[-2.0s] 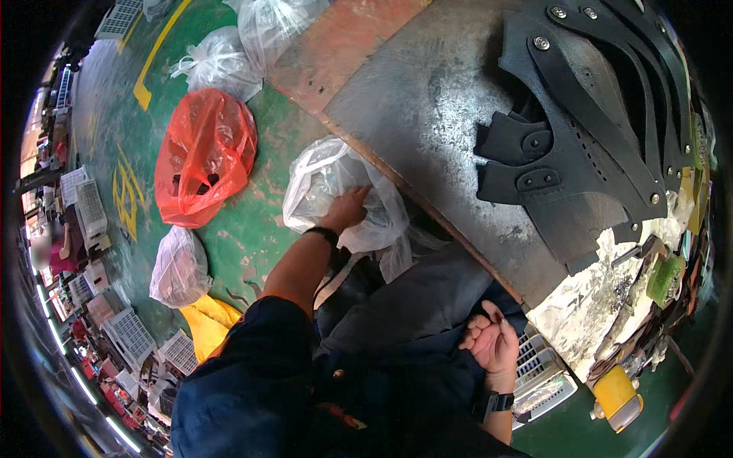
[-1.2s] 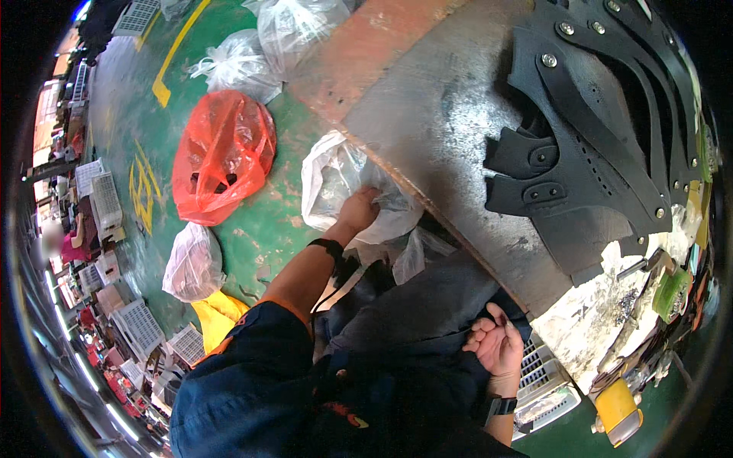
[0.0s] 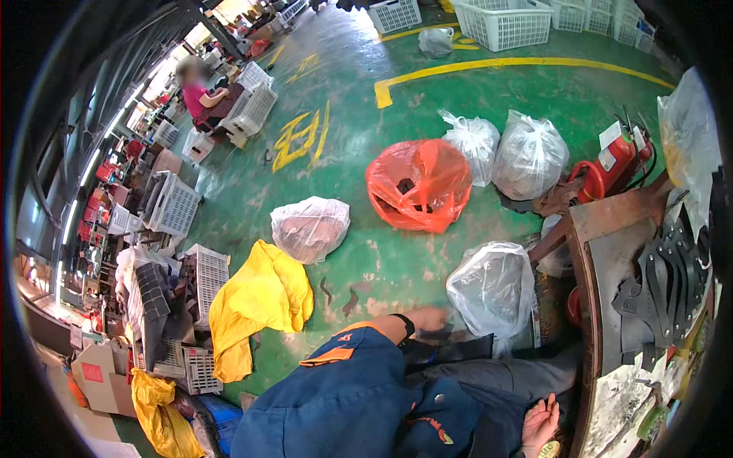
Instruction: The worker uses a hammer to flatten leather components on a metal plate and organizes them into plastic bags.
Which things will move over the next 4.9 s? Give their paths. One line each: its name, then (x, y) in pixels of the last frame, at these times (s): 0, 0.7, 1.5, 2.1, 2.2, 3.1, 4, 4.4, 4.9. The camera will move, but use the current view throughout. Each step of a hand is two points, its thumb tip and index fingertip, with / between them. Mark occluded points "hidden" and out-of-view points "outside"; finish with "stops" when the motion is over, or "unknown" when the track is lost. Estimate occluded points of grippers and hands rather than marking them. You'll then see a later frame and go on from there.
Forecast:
hammer with cloth-wrapped handle: (638, 415) (638, 415) (638, 415) (636, 415) (637, 413) (635, 414) (634, 414) (635, 440) (594, 399)
black leather sandal upper: (636, 311) (636, 311) (636, 311) (636, 311) (636, 311) (634, 305) (625, 321) (619, 324) (620, 325)
left hand: (442, 327)/(445, 322) (433, 327)/(434, 322) (475, 295)/(478, 292) (634, 388)/(637, 382) (636, 379)/(637, 374) (618, 297)/(618, 281) (627, 286)/(626, 277) (622, 297)/(619, 294) (621, 306)/(619, 303)
right hand: (558, 404)/(554, 395) (558, 404)/(554, 394) (592, 441)/(595, 435) (612, 436)/(624, 433) (612, 436)/(624, 433) (612, 436)/(624, 434) (615, 433)/(623, 434) (615, 454)/(615, 444) (584, 406)/(578, 402)

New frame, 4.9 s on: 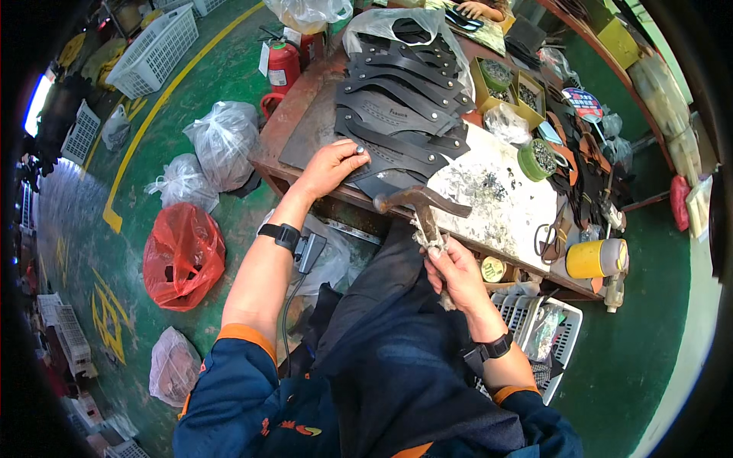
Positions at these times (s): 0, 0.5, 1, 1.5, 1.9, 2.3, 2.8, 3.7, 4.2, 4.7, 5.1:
hammer with cloth-wrapped handle: (429, 235) (421, 169) (461, 199) (453, 197) (402, 178) (466, 227) (462, 246) (540, 257) (444, 241) (423, 238) (393, 189)
small metal punch: (360, 150) (360, 152) (348, 150) (349, 152) (351, 154) (353, 157) (318, 181) (316, 171) (320, 176) (341, 176) (344, 178)
black leather sandal upper: (386, 167) (385, 168) (383, 165) (384, 166) (379, 168) (384, 167) (346, 163) (343, 174) (344, 181) (347, 182) (350, 183)
left hand: (365, 160)/(363, 158) (365, 161)/(365, 160) (358, 158)/(353, 161) (359, 161)/(351, 163) (356, 162)/(354, 160) (359, 167)/(348, 166) (320, 183)/(322, 180) (320, 174)/(326, 172) (326, 178)/(324, 174) (340, 181)/(332, 173) (340, 183)/(335, 174)
right hand: (431, 248)/(423, 251) (423, 204)/(422, 195) (456, 216)/(445, 209) (449, 222)/(441, 215) (416, 215)/(414, 190) (458, 250)/(450, 241) (456, 268)/(452, 260) (482, 263)/(479, 228) (440, 259)/(436, 249) (426, 262)/(423, 250) (396, 214)/(397, 197)

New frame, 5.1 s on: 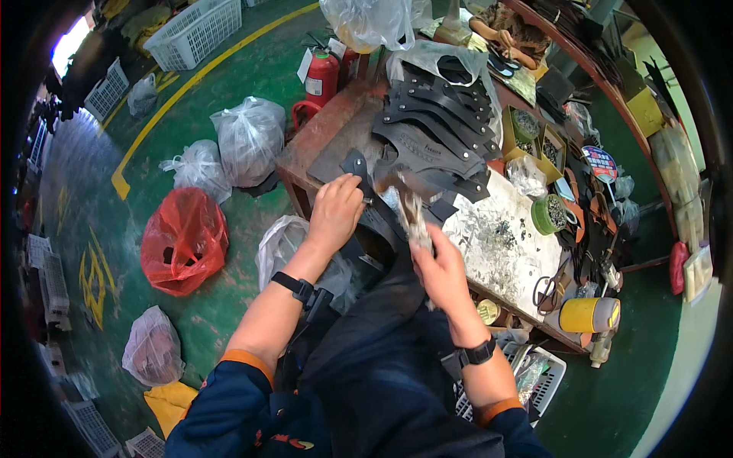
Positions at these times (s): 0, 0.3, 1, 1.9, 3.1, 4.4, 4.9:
hammer with cloth-wrapped handle: (415, 223) (469, 180) (485, 239) (476, 209) (470, 216) (494, 187) (497, 215)
small metal punch: (366, 202) (364, 202) (359, 199) (257, 211) (404, 233) (406, 168) (410, 154)
black leather sandal upper: (373, 208) (370, 211) (379, 214) (302, 210) (335, 257) stops
black leather sandal upper: (424, 155) (424, 155) (424, 155) (424, 155) (424, 155) (435, 183) (434, 184)
left hand: (362, 206)/(358, 196) (359, 207)/(356, 197) (357, 203)/(354, 195) (268, 219)/(267, 227) (405, 241)/(395, 234) (408, 176)/(399, 173) (413, 161)/(403, 162)
right hand: (413, 247)/(416, 231) (438, 195)/(437, 173) (483, 253)/(481, 251) (473, 224)/(470, 223) (470, 232)/(468, 232) (481, 187)/(484, 188) (486, 222)/(479, 223)

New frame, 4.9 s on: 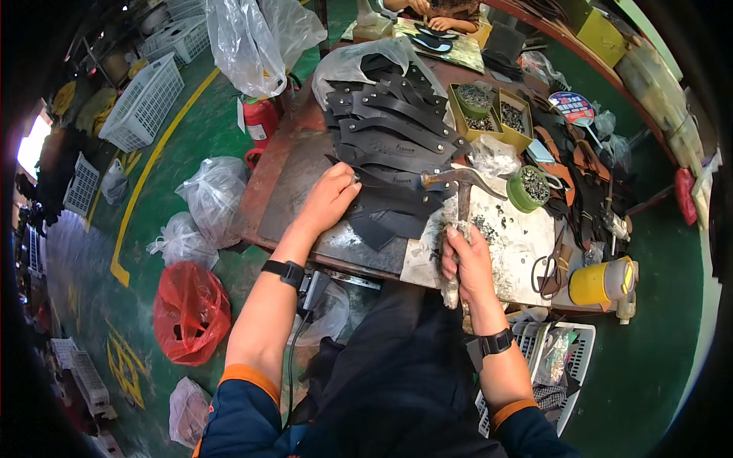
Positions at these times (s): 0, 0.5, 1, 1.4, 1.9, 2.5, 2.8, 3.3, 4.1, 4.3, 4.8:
hammer with cloth-wrapped handle: (463, 218) (430, 203) (432, 205) (433, 205) (432, 207) (410, 234) (411, 241) (373, 214) (441, 286) (446, 276) (415, 288)
small metal punch: (354, 180) (321, 185) (291, 195) (306, 200) (309, 204) (301, 203) (305, 207) (309, 210) (307, 219) stops
black leather sandal upper: (389, 202) (363, 224) (347, 213) (347, 212) (346, 212) (344, 215) (345, 215) (341, 216) (334, 232) stops
left hand: (358, 187)/(351, 190) (321, 194)/(313, 199) (303, 202)/(307, 204) (318, 208)/(314, 210) (320, 213)/(317, 217) (314, 211)/(311, 218) (317, 213)/(314, 220) (319, 222)/(314, 222) (310, 226)/(303, 234) stops
right hand: (452, 229)/(446, 231) (427, 211)/(420, 218) (429, 212)/(421, 219) (428, 212)/(421, 219) (418, 237)/(412, 221) (409, 256)/(397, 253) (409, 266)/(399, 257) (373, 239)/(367, 232) (438, 303)/(433, 299) (439, 303)/(437, 287) (420, 313)/(426, 294)

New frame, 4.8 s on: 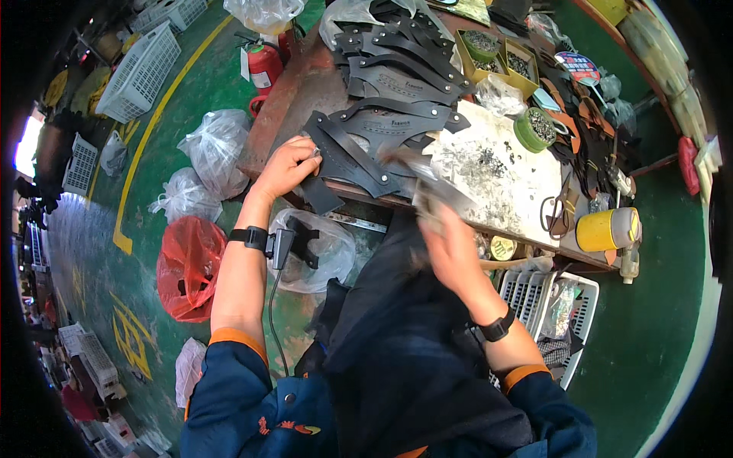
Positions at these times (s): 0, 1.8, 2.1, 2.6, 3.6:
hammer with cloth-wrapped handle: (426, 206) (450, 165) (455, 168) stops
small metal punch: (316, 153) (287, 178) (278, 249) (309, 217) (341, 184)
black leather sandal upper: (340, 163) (305, 177) (288, 231) (316, 243) (316, 243)
left hand: (320, 161)/(310, 169) (290, 189)/(282, 191) (266, 242)/(276, 250) (308, 222)/(309, 229) (346, 191)/(346, 181)
right hand: (431, 233)/(437, 211) (444, 183)/(442, 179) (445, 184)/(442, 181) (448, 185)/(446, 183) (451, 183)/(446, 177)

